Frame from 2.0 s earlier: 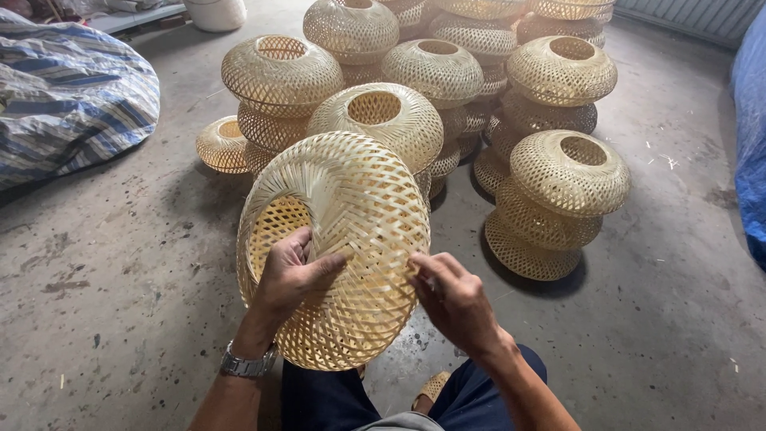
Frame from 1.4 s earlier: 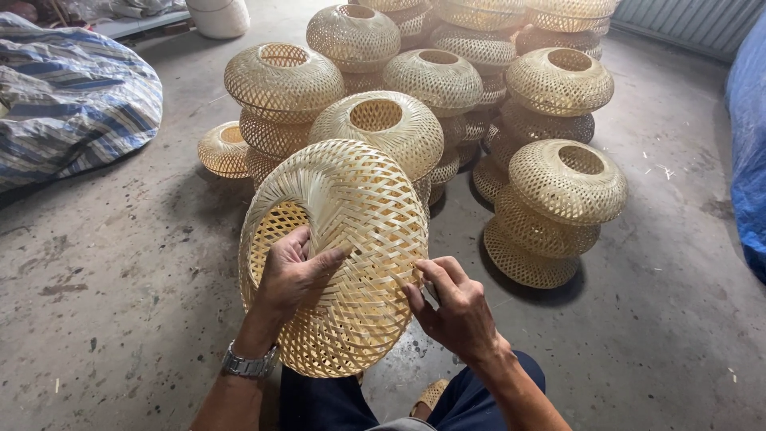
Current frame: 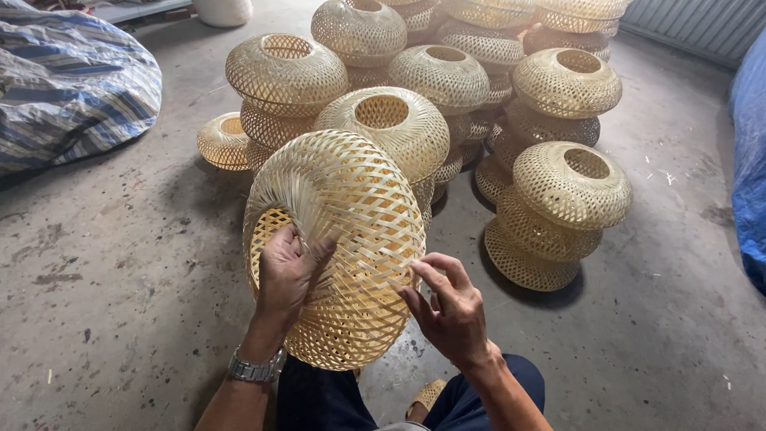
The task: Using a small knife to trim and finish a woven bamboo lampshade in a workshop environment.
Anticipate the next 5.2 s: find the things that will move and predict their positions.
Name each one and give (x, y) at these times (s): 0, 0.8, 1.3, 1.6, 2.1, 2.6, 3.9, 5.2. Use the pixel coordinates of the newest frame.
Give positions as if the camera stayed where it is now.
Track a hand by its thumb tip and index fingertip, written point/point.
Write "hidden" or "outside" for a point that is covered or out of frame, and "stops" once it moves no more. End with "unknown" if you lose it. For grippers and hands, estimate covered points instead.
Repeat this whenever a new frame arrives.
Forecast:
woven bamboo lampshade: (335, 249) (334, 255) (332, 256) (335, 256) (340, 251) (340, 252) (323, 236) (335, 248)
small wooden-handled knife: hidden (436, 293) (458, 315) (460, 316) (465, 307) (459, 312) hidden (448, 308)
left hand: (327, 237)/(325, 219) (327, 251)/(328, 237) (324, 252)/(324, 234) (313, 249)/(322, 239) (332, 247)/(336, 233) (336, 253)/(337, 234) (350, 246)/(333, 232) (338, 258)/(332, 234)
right hand: (399, 289)/(414, 261) (408, 287)/(419, 262) (406, 287)/(414, 264) (408, 287)/(415, 267) (414, 282)/(422, 263) (408, 294)/(414, 272) (393, 278)/(406, 266) (424, 261)/(427, 236)

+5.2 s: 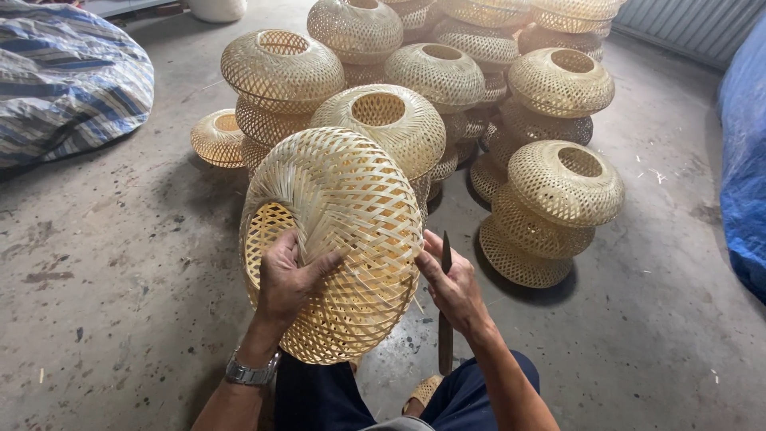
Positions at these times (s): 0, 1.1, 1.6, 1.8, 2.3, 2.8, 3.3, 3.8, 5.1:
woven bamboo lampshade: (333, 244) (333, 231) (332, 235) (333, 242) (332, 236) (325, 233) (322, 231) (323, 242) (324, 242)
small wooden-handled knife: (445, 304) (444, 310) (442, 317) (444, 323) (442, 326) (437, 310) (459, 294) (444, 293) (454, 292)
left hand: (336, 254)/(330, 230) (341, 240)/(333, 231) (342, 235)/(336, 227) (342, 233)/(335, 222) (344, 240)/(336, 228) (327, 261)/(323, 259) (338, 251)/(328, 237) (352, 269)/(338, 239) (342, 265)/(332, 233)
right hand: (421, 257)/(424, 233) (401, 266)/(420, 226) (392, 271)/(433, 227) (384, 290)/(434, 229) (395, 295)/(444, 236) (391, 284)/(415, 229) (421, 256)/(433, 227) (393, 256)/(409, 235) (403, 275)/(411, 252)

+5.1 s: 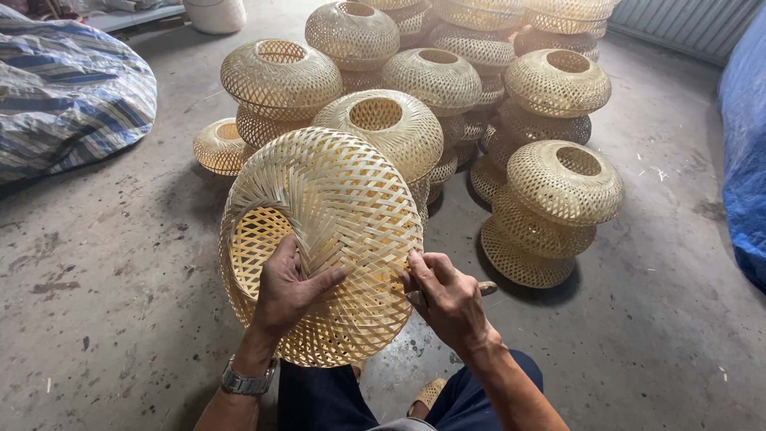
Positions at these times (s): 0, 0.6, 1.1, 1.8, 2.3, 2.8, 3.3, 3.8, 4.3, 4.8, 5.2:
woven bamboo lampshade: (322, 245) (331, 236) (332, 238) (297, 224) (290, 225) (293, 221) (316, 233) (311, 233) (308, 226) (305, 234) (318, 239)
small wooden-handled knife: (452, 292) (456, 310) (451, 305) (443, 297) (453, 300) (464, 298) (476, 295) (459, 304) (450, 266) (436, 273) (422, 262)
left hand: (341, 268)/(330, 236) (340, 270)/(330, 237) (342, 234)/(338, 221) (351, 240)/(339, 236) (355, 241)/(341, 241) (350, 234)/(337, 229) (353, 232)/(346, 217) (343, 228)/(336, 223) (354, 237)/(345, 227) (352, 239)/(346, 222) (353, 247)/(349, 224)
right hand: (401, 276)/(409, 253) (432, 271)/(447, 232) (460, 254)/(453, 231) (388, 264)/(404, 217) (393, 259)/(392, 224) (453, 232)/(457, 205) (405, 271)/(416, 218) (399, 266)/(409, 228) (391, 244)/(397, 230) (385, 252)/(387, 238) (382, 253)/(390, 233)

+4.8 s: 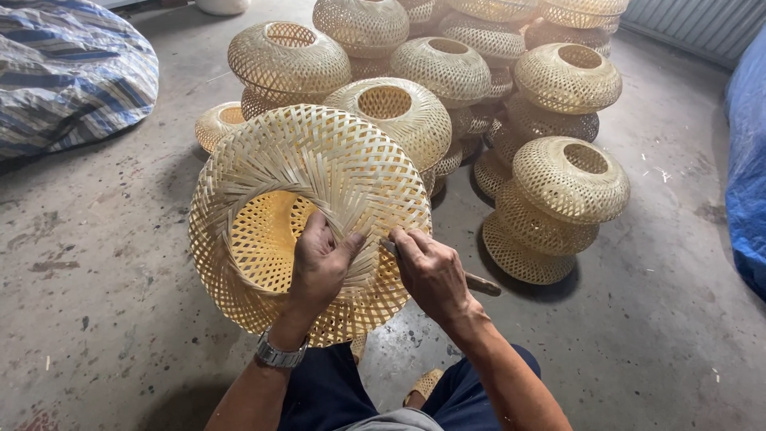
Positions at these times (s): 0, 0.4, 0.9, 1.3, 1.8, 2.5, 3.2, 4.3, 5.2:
woven bamboo lampshade: (311, 225) (325, 230) (322, 231) (328, 241) (322, 240) (328, 238) (328, 241) (336, 240) (336, 241)
small wooden-handled knife: (443, 269) (429, 258) (449, 286) (462, 306) hidden hidden (452, 309) (481, 309) (481, 312)
left hand: (359, 232)/(353, 215) (360, 240)/(357, 216) (361, 245)/(359, 219) (344, 249)/(346, 228) (353, 226)/(352, 223) (361, 233)/(363, 224) (339, 230)/(338, 213) (335, 221)/(336, 202) (335, 225)/(335, 205)
right hand: (392, 246)/(395, 233) (389, 248)/(398, 228) (389, 253)/(393, 239) (425, 254)/(445, 220) (407, 265)/(413, 241) (381, 274)/(388, 255) (414, 268)/(427, 233) (431, 274)/(440, 235) (426, 275)/(438, 229)

